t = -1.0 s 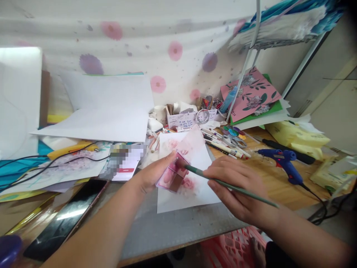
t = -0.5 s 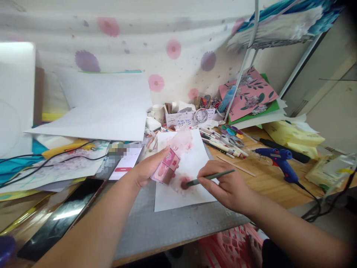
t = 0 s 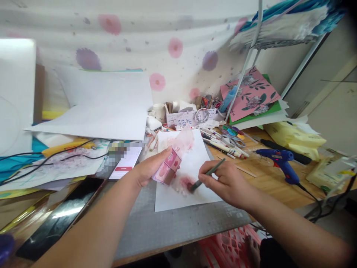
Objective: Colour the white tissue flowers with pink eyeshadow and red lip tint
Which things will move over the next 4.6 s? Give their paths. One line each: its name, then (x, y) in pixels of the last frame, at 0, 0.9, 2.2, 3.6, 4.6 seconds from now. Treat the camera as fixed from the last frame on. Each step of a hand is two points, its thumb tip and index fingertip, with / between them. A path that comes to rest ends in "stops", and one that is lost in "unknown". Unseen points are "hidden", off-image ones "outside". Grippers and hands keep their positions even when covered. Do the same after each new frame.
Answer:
pink eyeshadow palette: (167, 167) (173, 173) (168, 169) (172, 174) (168, 167)
green makeup brush: (206, 175) (229, 195) (208, 176) (218, 180) (209, 179)
left hand: (173, 146)/(182, 154) (177, 151)/(187, 169) (173, 148)/(181, 161) (176, 150)/(187, 170) (173, 147)/(182, 157)
right hand: (199, 172)/(199, 184) (209, 187)/(201, 186) (200, 175)/(200, 187) (210, 180)/(203, 183) (203, 180)/(202, 185)

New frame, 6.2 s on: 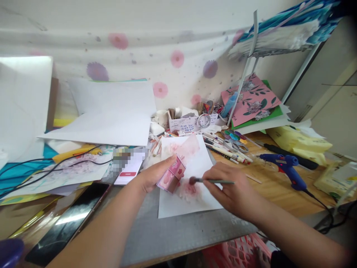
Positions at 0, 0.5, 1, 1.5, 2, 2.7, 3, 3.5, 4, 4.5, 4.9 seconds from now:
pink eyeshadow palette: (172, 175) (172, 175) (175, 178) (175, 175) (170, 168) (157, 152) (162, 156) (183, 174) (183, 174) (185, 171) (186, 172)
green makeup brush: (212, 181) (213, 185) (221, 183) (222, 183) (216, 181) (281, 173) (296, 183) (252, 175) (244, 177) (234, 182) (240, 184)
left hand: (178, 156)/(185, 167) (178, 155)/(185, 167) (180, 156)/(190, 174) (178, 153)/(187, 164) (173, 151)/(181, 155) (145, 137)/(157, 137) (151, 138)/(167, 138) (178, 153)/(192, 157) (180, 154)/(194, 161) (176, 156)/(192, 162) (177, 158)/(196, 164)
right hand: (205, 183)/(202, 188) (209, 184)/(208, 191) (214, 184)/(206, 185) (215, 180)/(212, 187) (210, 179)/(208, 184) (267, 168)/(257, 166) (289, 179)/(281, 178) (256, 174)/(248, 174) (243, 175)/(239, 181) (238, 181)/(234, 185) (240, 181)/(238, 188)

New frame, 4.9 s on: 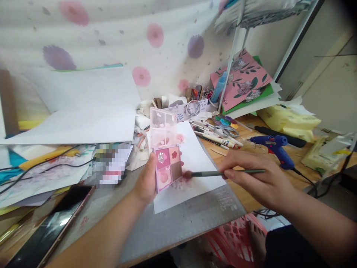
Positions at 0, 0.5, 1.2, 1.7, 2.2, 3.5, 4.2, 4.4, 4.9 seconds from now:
pink eyeshadow palette: (168, 166) (168, 165) (155, 157) (156, 159) (157, 159) (169, 164) (161, 160) (160, 160) (151, 154)
green makeup brush: (224, 173) (222, 175) (212, 176) (215, 174) (214, 174) (225, 167) (216, 174) (221, 174) (245, 155)
left hand: (155, 152)/(180, 155) (153, 152)/(177, 151) (138, 143)/(156, 138) (143, 143)/(159, 140) (144, 143)/(160, 141) (155, 147)/(181, 152) (148, 146)/(166, 144) (147, 146)/(166, 144) (137, 141)/(155, 133)
right hand: (225, 170)/(222, 178) (226, 170)/(223, 178) (212, 170)/(212, 180) (218, 167)/(219, 178) (218, 167)/(218, 176) (228, 169)/(226, 176) (218, 170)/(217, 179) (222, 172)/(220, 181) (262, 169)/(250, 167)

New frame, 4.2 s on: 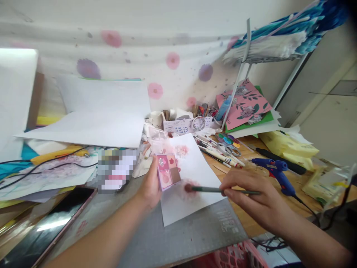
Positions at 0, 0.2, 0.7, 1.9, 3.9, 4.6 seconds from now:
pink eyeshadow palette: (168, 170) (166, 171) (160, 163) (153, 176) hidden (203, 135)
green makeup brush: (222, 191) (226, 191) (248, 175) (245, 188) stops
white paper sheet with tissue flowers: (186, 175) (186, 175) (186, 175) (186, 175) (192, 185) (263, 239)
left hand: (157, 155)/(174, 156) (156, 155)/(173, 156) (149, 149)/(165, 144) (157, 155)/(174, 159) (164, 164)/(157, 147) (213, 248)/(209, 261)
right hand: (224, 187)/(222, 196) (227, 190)/(225, 198) (264, 192)/(253, 188) (187, 172)/(195, 143) (207, 152)/(208, 149) (335, 255)/(308, 246)

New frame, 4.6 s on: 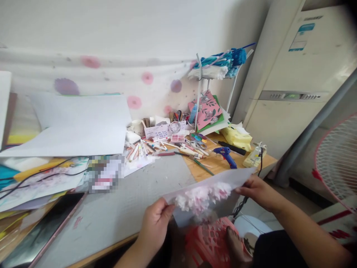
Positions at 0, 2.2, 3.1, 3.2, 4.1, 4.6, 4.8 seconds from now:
white paper sheet with tissue flowers: (208, 194) (177, 171) (169, 175) stops
left hand: (177, 204)/(175, 213) (135, 157)/(133, 158) (147, 168)/(149, 171) (147, 170)/(149, 172) (166, 216)/(159, 183) (169, 244)/(168, 199) (171, 263)/(171, 209)
right hand: (234, 189)/(230, 191) (190, 154)/(189, 158) (185, 158)/(186, 158) (187, 158)/(188, 156) (197, 175)/(188, 172) stops

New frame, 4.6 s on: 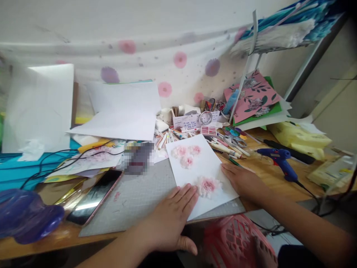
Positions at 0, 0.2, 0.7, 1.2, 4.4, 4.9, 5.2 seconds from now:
green makeup brush: (235, 162) (235, 162) (235, 162) (235, 162) (296, 131) (275, 144) hidden
left hand: (203, 252)/(198, 197) outside/(202, 209) (150, 198)/(211, 197) outside (181, 168)/(173, 176) stops
right hand: (232, 176)/(221, 169) (232, 177)/(221, 170) (240, 184)/(229, 170) (259, 224)/(241, 210) (295, 143)/(287, 138) (283, 141)/(284, 140) (289, 163)/(280, 154)

